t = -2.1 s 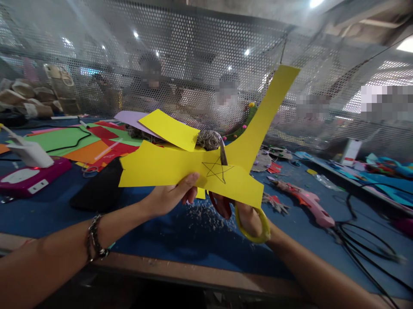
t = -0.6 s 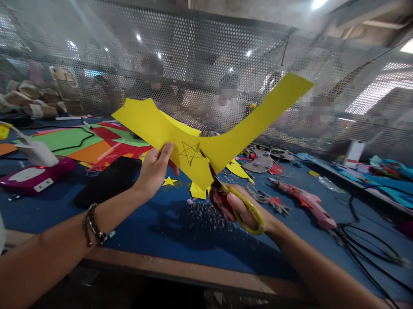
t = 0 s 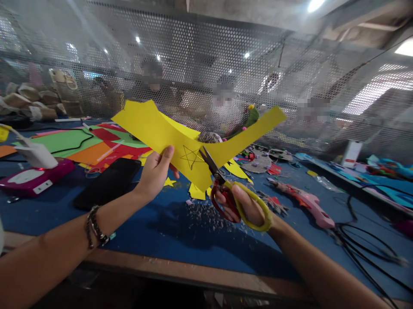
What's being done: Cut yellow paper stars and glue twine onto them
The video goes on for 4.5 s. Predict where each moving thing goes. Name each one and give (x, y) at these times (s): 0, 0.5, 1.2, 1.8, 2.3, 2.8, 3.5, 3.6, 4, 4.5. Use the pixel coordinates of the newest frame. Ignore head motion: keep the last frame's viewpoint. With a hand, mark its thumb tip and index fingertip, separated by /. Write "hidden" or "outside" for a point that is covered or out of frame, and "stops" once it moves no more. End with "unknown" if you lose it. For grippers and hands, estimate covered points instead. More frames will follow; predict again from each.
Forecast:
scissors with yellow and red handles: (228, 190) (227, 191) (226, 191) (241, 174) (247, 173) (242, 174) (234, 176) (230, 179) (231, 202) (230, 201)
yellow paper with a drawn star: (181, 148) (182, 151) (179, 150) (199, 186) (213, 173) (206, 161) (190, 137) (188, 137) (196, 139) (205, 144)
left hand: (174, 146)/(182, 162) (182, 151)/(188, 167) (183, 153)/(187, 167) (200, 181)/(192, 195) (210, 207)/(213, 211) (202, 184)/(205, 191) (192, 164)/(194, 173) (191, 163)/(193, 171) (200, 172)/(201, 177) (201, 179)/(202, 184)
right hand: (233, 183)/(225, 203) (231, 182)/(219, 203) (222, 180)/(223, 206) (220, 182)/(230, 185) (222, 176)/(237, 180) (228, 174)/(229, 186) (229, 180)/(225, 187) (229, 187)/(220, 186) (227, 211)/(220, 206) (226, 211)/(216, 207)

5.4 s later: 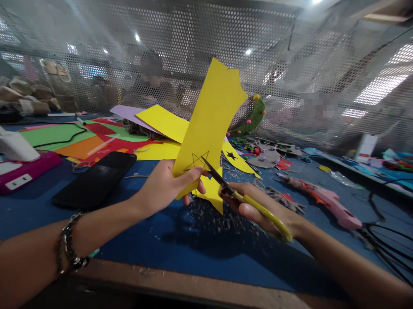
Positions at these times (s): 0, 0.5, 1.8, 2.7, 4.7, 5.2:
yellow paper with a drawn star: (209, 127) (206, 126) (210, 136) (213, 141) (198, 152) (198, 152)
left hand: (204, 169)/(206, 176) (203, 167)/(202, 179) (207, 173)/(210, 182) (211, 176)/(212, 187) (208, 175)/(222, 195) (207, 175)/(221, 193)
right hand: (238, 207)/(231, 209) (241, 202)/(239, 216) (250, 211)/(237, 215) (250, 218)/(225, 211) unknown

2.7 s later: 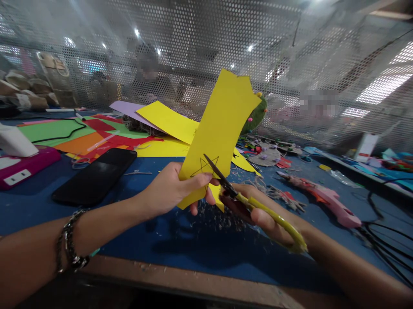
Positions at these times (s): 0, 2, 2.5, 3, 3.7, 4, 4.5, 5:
yellow paper with a drawn star: (217, 137) (201, 149) (200, 149) (200, 149) (203, 143) (205, 139) (210, 144) (210, 143)
left hand: (214, 174)/(215, 185) (211, 173)/(225, 193) (210, 172)/(224, 191) (210, 172)/(223, 194) (208, 166)/(218, 179) (207, 166)/(219, 179) (209, 174)/(222, 186) (205, 169)/(208, 186)

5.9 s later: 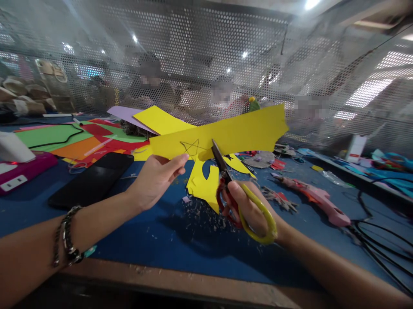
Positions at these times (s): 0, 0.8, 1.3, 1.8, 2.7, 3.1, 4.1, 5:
scissors with yellow and red handles: (234, 189) (235, 197) (235, 201) (237, 201) (239, 200) (240, 201) (237, 200) (237, 199)
yellow paper with a drawn star: (218, 137) (216, 143) (214, 143) (225, 164) (225, 165) (225, 165) (226, 167) (231, 170)
left hand: (189, 154)/(185, 161) (187, 153)/(190, 174) (187, 156)/(190, 179) (196, 166)/(192, 186) (196, 168)/(188, 191) (195, 168)/(189, 191) (196, 168)/(188, 192) (197, 169)/(192, 193)
right hand: (227, 179)/(231, 206) (238, 207)/(228, 213) (239, 215)/(229, 213) unknown

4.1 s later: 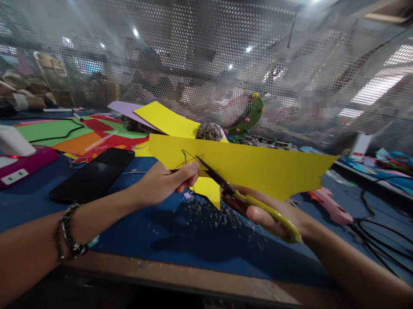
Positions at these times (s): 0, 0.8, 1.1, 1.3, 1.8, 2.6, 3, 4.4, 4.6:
scissors with yellow and red handles: (239, 197) (239, 195) (239, 195) (240, 195) (236, 196) (239, 197) (239, 197) hidden (245, 187)
yellow paper with a drawn star: (229, 163) (234, 166) (237, 167) (238, 167) (230, 164) (234, 166) (233, 166) (230, 142) (235, 144)
left hand: (198, 164)/(189, 187) (199, 165)/(194, 189) (198, 164)/(194, 188) (199, 164)/(194, 189) (201, 166)/(195, 190) (203, 169)/(196, 193) (202, 169)/(196, 192) (186, 141)/(185, 143) (193, 146)/(194, 148)
right hand: (248, 210)/(214, 192) (242, 207)/(217, 199) (239, 206)/(218, 198) (238, 204)/(218, 197) (236, 207)/(213, 192) (235, 210)/(209, 190) (239, 210)/(215, 196) unknown

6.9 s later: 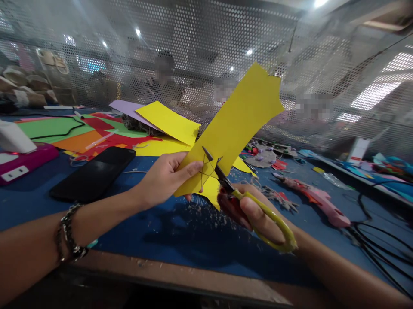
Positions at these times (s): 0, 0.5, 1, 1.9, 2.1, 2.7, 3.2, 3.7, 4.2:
scissors with yellow and red handles: (239, 197) (237, 197) (235, 196) (234, 195) (234, 196) (233, 195) (237, 183) (242, 179) (255, 170)
yellow paper with a drawn star: (228, 135) (228, 136) (224, 138) (221, 155) (216, 161) (198, 176) (196, 175) (207, 200) (215, 166)
left hand: (205, 163)/(201, 174) (205, 163)/(203, 175) (205, 164)/(204, 176) (209, 172)/(206, 181) (208, 172)/(206, 181) (208, 171)/(203, 181) (207, 176)/(203, 175) (207, 206)/(202, 204) (214, 186)/(209, 180)
right hand: (243, 199)/(239, 212) (232, 194)/(239, 211) (225, 193)/(238, 215) (226, 189)/(235, 214) (225, 187)/(230, 214) (220, 188)/(229, 217) (226, 173)/(236, 198) (222, 186)/(224, 188) (228, 180)/(236, 178)

